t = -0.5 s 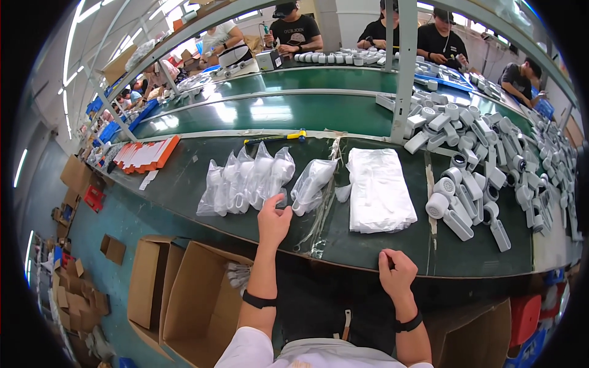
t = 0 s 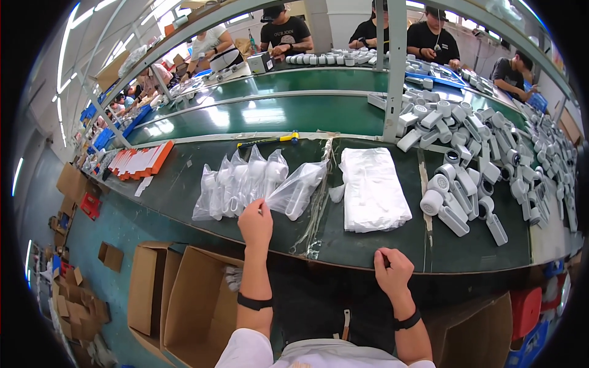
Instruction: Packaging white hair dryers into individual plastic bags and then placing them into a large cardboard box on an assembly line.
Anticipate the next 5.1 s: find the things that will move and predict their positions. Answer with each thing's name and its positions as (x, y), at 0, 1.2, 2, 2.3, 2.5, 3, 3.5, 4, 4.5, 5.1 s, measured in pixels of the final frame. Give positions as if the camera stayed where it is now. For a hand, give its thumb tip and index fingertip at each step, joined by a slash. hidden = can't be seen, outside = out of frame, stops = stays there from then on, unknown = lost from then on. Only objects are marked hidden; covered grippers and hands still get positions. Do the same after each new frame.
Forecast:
white hair dryer with round grille: (442, 211) (448, 211) (428, 218) (413, 192) (418, 194) (435, 207) (430, 208) (415, 209) (407, 242) (400, 242)
left hand: (265, 204)/(263, 201) (375, 230)/(373, 216) (385, 218)/(381, 208) (385, 217)/(383, 208) (379, 212)/(377, 205) (376, 202)/(373, 197) (380, 211)/(378, 206) (380, 203)/(379, 202) (379, 217)/(385, 213) (373, 214)/(379, 211)
right hand: (379, 252)/(381, 253) (442, 235)/(452, 225) (400, 237)/(410, 230) (392, 213)/(406, 205) (399, 214)/(411, 208) (409, 227)/(423, 219) (403, 230)/(414, 219) (400, 226)/(403, 220) (407, 252)/(402, 226) (400, 248)/(397, 222)

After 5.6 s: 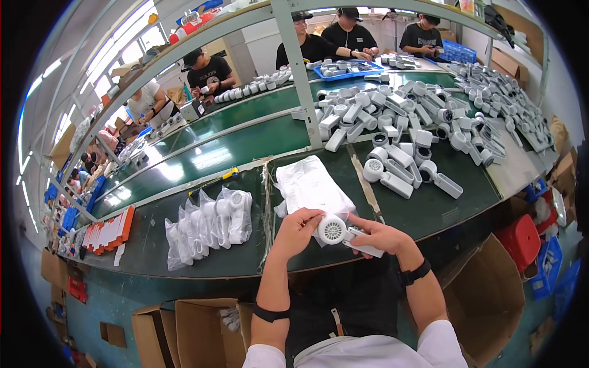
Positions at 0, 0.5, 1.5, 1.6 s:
white hair dryer with round grille: (347, 236) (345, 222) (292, 222) (291, 222)
clear plastic bag: (314, 199) (324, 207) (299, 226) (298, 226)
left hand: (319, 218)/(322, 214) (335, 230)/(339, 225) (303, 247)/(300, 233) (298, 249)/(295, 236)
right hand: (353, 241)/(344, 218) (346, 227)/(348, 206) (340, 236)/(339, 233) (336, 240)/(335, 236)

